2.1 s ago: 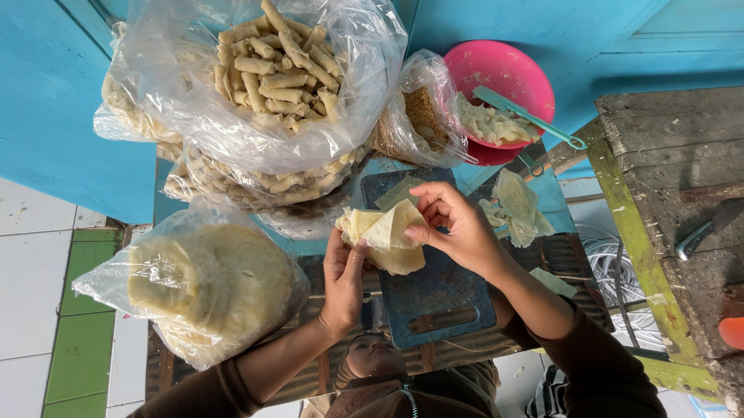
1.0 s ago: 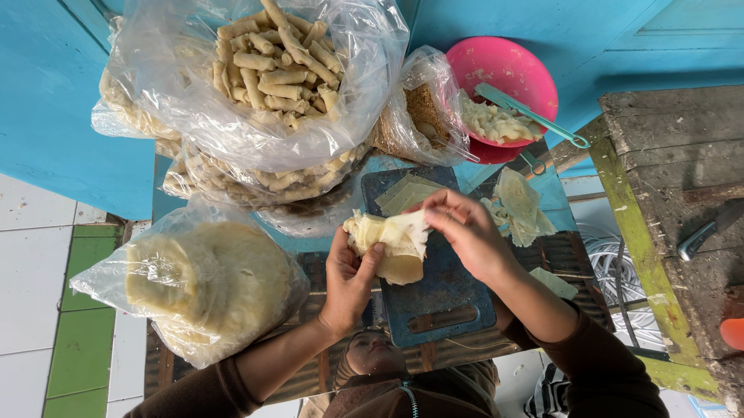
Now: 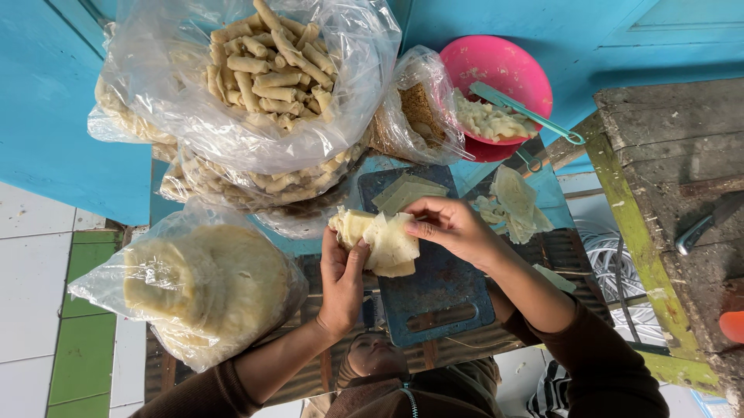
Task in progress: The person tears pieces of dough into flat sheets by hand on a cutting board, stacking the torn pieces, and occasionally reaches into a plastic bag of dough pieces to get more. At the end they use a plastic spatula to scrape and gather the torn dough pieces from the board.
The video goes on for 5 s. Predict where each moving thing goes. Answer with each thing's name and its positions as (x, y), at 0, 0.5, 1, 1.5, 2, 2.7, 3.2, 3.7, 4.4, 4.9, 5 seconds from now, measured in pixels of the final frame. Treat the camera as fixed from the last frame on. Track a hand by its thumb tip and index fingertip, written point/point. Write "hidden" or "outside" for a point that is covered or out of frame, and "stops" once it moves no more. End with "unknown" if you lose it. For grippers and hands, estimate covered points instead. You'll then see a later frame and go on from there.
stack of thin dough sheets: (374, 242) (382, 240) (416, 283) (407, 264) (399, 248) (397, 243) (392, 246) (374, 238) (362, 231) (377, 240) (381, 241)
thin torn dough sheet: (395, 240) (466, 238) (506, 295) (506, 295) hidden hidden hidden hidden hidden hidden hidden
thin torn dough sheet: hidden hidden (439, 283) (486, 267) (518, 276) stops
thin pale dough sheet: hidden hidden hidden hidden hidden hidden (447, 228) (415, 217) (418, 223) (420, 215) (420, 215)
left hand: (362, 241)/(358, 223) (369, 243)/(363, 225) (409, 280)/(408, 258) (390, 256)/(398, 246) (366, 243)/(383, 227) (398, 266)/(395, 241) (377, 252)/(374, 230) (360, 244)/(352, 220) (349, 242)/(335, 217) (361, 254)/(364, 236) (369, 258)/(373, 238)
right hand: (411, 223)/(402, 211) (494, 234)/(489, 224) (480, 280)/(477, 260) (498, 272)/(494, 260) (502, 252)/(507, 240) (419, 266)/(416, 254) (475, 204)/(461, 204) (433, 224)/(420, 212) (432, 238)/(424, 224) (400, 261)/(409, 247) (390, 275)/(403, 255)

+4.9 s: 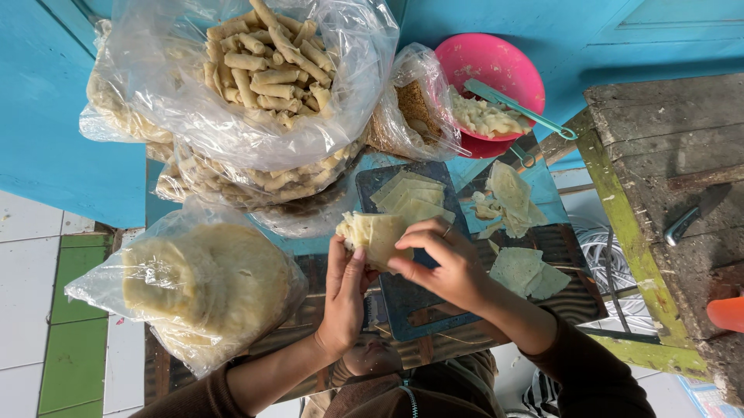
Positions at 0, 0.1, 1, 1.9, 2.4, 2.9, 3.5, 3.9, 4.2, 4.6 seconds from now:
stack of thin dough sheets: (374, 238) (378, 239) (372, 238) (376, 256) (365, 251) (376, 247) (380, 249) stops
thin pale dough sheet: hidden hidden (435, 227) (418, 240) (417, 233) (420, 221) (420, 221) (420, 221) hidden hidden
thin pale dough sheet: hidden hidden hidden hidden hidden hidden hidden hidden (427, 231) (389, 273)
left hand: (358, 252)/(361, 234) (366, 256)/(370, 236) (351, 241)/(360, 232) (354, 247)/(362, 235) (340, 249)/(348, 235) (340, 253)/(357, 229) (378, 271)/(377, 233) (382, 274)/(374, 232) (365, 265)/(362, 234) (361, 268)/(363, 235)
right hand: (398, 258)/(406, 243) (388, 272)/(401, 252) (459, 216)/(449, 208) (422, 232)/(428, 228) (427, 222)/(434, 222) (410, 238)/(419, 228) (394, 272)/(395, 265) (405, 261)/(405, 257) (459, 211)/(449, 208) (422, 257)/(421, 227)

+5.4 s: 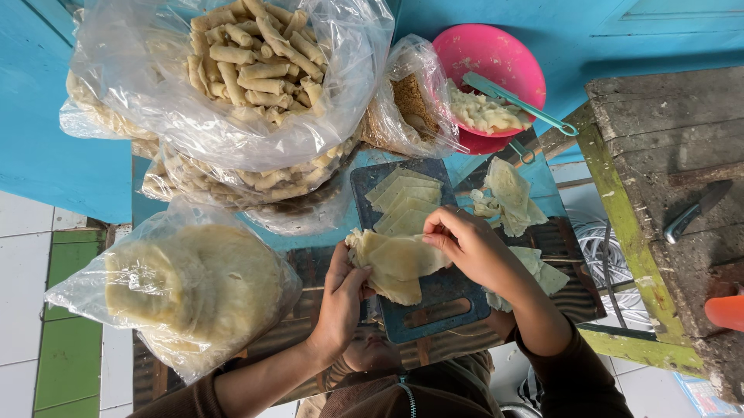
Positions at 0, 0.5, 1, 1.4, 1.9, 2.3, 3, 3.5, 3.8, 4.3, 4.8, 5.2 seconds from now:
stack of thin dough sheets: (381, 265) (377, 264) (352, 243) (372, 243) (375, 246) (376, 246) (380, 246) (371, 251) (374, 251) (367, 246) (371, 250) (356, 239)
thin pale dough sheet: (410, 257) (414, 247) (415, 241) (419, 226) stops
thin pale dough sheet: hidden hidden hidden hidden hidden hidden hidden (416, 240) (444, 225) (382, 276) (392, 288) (416, 276)
left hand: (366, 267)/(369, 245) (358, 266)/(363, 243) (329, 254)/(320, 220) (357, 261)/(355, 223) (363, 260)/(358, 220) (375, 265)/(365, 221) (381, 269)/(364, 219) (354, 263)/(343, 217) (349, 261)/(342, 219) (351, 261)/(347, 219) (358, 263)/(355, 224) (339, 249)/(332, 214)
right hand: (424, 241)/(430, 234) (424, 232)/(434, 219) (421, 231)/(432, 214) (391, 266)/(399, 251) (392, 267)/(394, 256) (394, 266)/(392, 256) (396, 266)/(393, 259) (449, 213)/(439, 212) (477, 216)/(467, 209) (395, 266)/(402, 241) (408, 271)/(412, 261) (430, 253)/(431, 246)

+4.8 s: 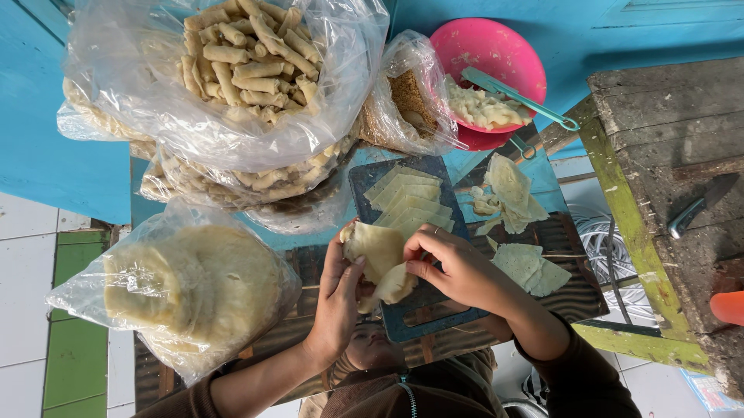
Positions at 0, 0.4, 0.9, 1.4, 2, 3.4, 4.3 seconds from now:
stack of thin dough sheets: (372, 248) (356, 237) (369, 278) (385, 296) (370, 362) (390, 251) (378, 256)
thin pale dough sheet: (393, 286) (417, 273) (456, 360) (449, 350) (438, 304) (429, 236) hidden
left hand: (359, 261)/(355, 222) (339, 248)/(332, 212) (356, 258)/(372, 227) (381, 297)/(387, 260) (397, 335)/(432, 330) (380, 275)/(379, 226) (384, 272)/(369, 220)
right hand: (409, 269)/(413, 258) (431, 251)/(432, 243) (468, 346)/(464, 336) (478, 346)/(474, 337) (443, 283)/(439, 279) (401, 274)/(405, 262) (426, 256)/(416, 255)

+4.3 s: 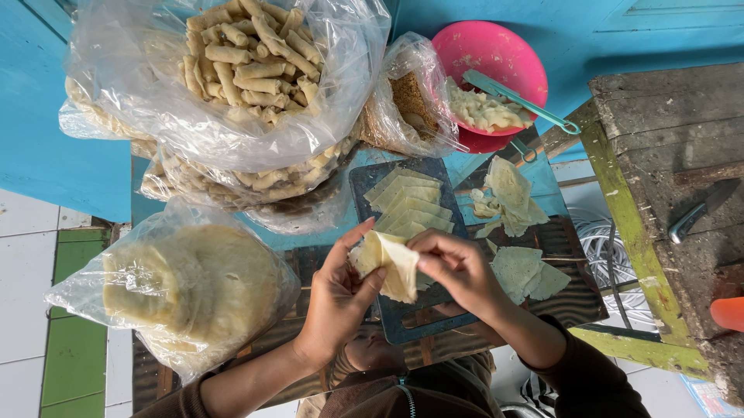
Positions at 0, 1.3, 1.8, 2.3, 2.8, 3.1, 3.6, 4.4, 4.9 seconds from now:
stack of thin dough sheets: (378, 258) (383, 257) (343, 215) (350, 220) (357, 228) (383, 245) (389, 254) (400, 272) (399, 265)
thin pale dough sheet: (399, 266) (407, 251) (465, 249) (415, 266) (416, 266) (421, 276) hidden hidden hidden
thin pale dough sheet: hidden hidden hidden hidden hidden hidden (424, 255) (409, 285) (408, 288)
left hand: (384, 274)/(369, 221) (379, 269)/(365, 216) (339, 222)/(314, 189) (345, 225)/(321, 193) (352, 234)/(330, 201) (374, 257)/(355, 214) (386, 265)/(374, 220) (398, 267)/(409, 265) (402, 279)/(401, 277)
right hand: (426, 258)/(416, 257) (438, 248)/(444, 237) (471, 246)/(468, 240) (439, 252)/(440, 249) (438, 252)/(446, 240) (428, 260)/(439, 235) (451, 254)/(454, 247) (423, 282)/(428, 271) (421, 272)/(423, 260)

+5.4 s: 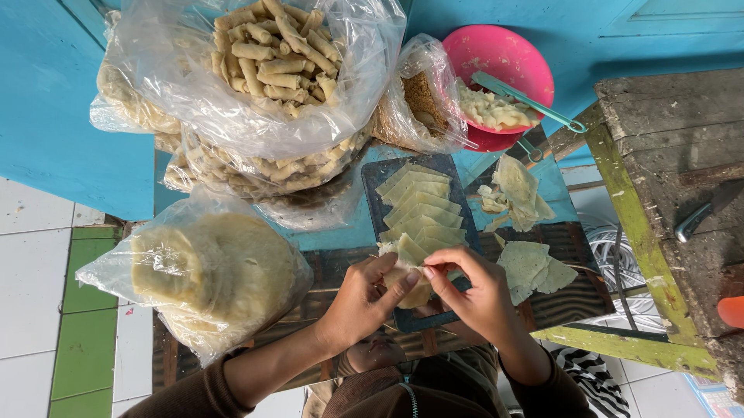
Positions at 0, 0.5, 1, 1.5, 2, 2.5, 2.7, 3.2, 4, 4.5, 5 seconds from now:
left hand: (413, 279)/(401, 280) (411, 284)/(413, 274) (410, 291)/(412, 284) (411, 291)/(410, 284) (413, 293)/(416, 285) (413, 283)/(414, 287) (411, 281)/(412, 291) (407, 276)/(409, 276) stops
right hand: (431, 271)/(431, 258) (424, 271)/(427, 260) (425, 273)/(425, 266) (417, 281)/(419, 267) (420, 274)/(421, 267) (441, 261)/(434, 262) (439, 263)/(433, 262) (429, 270)/(430, 265) (422, 275)/(425, 267) stops

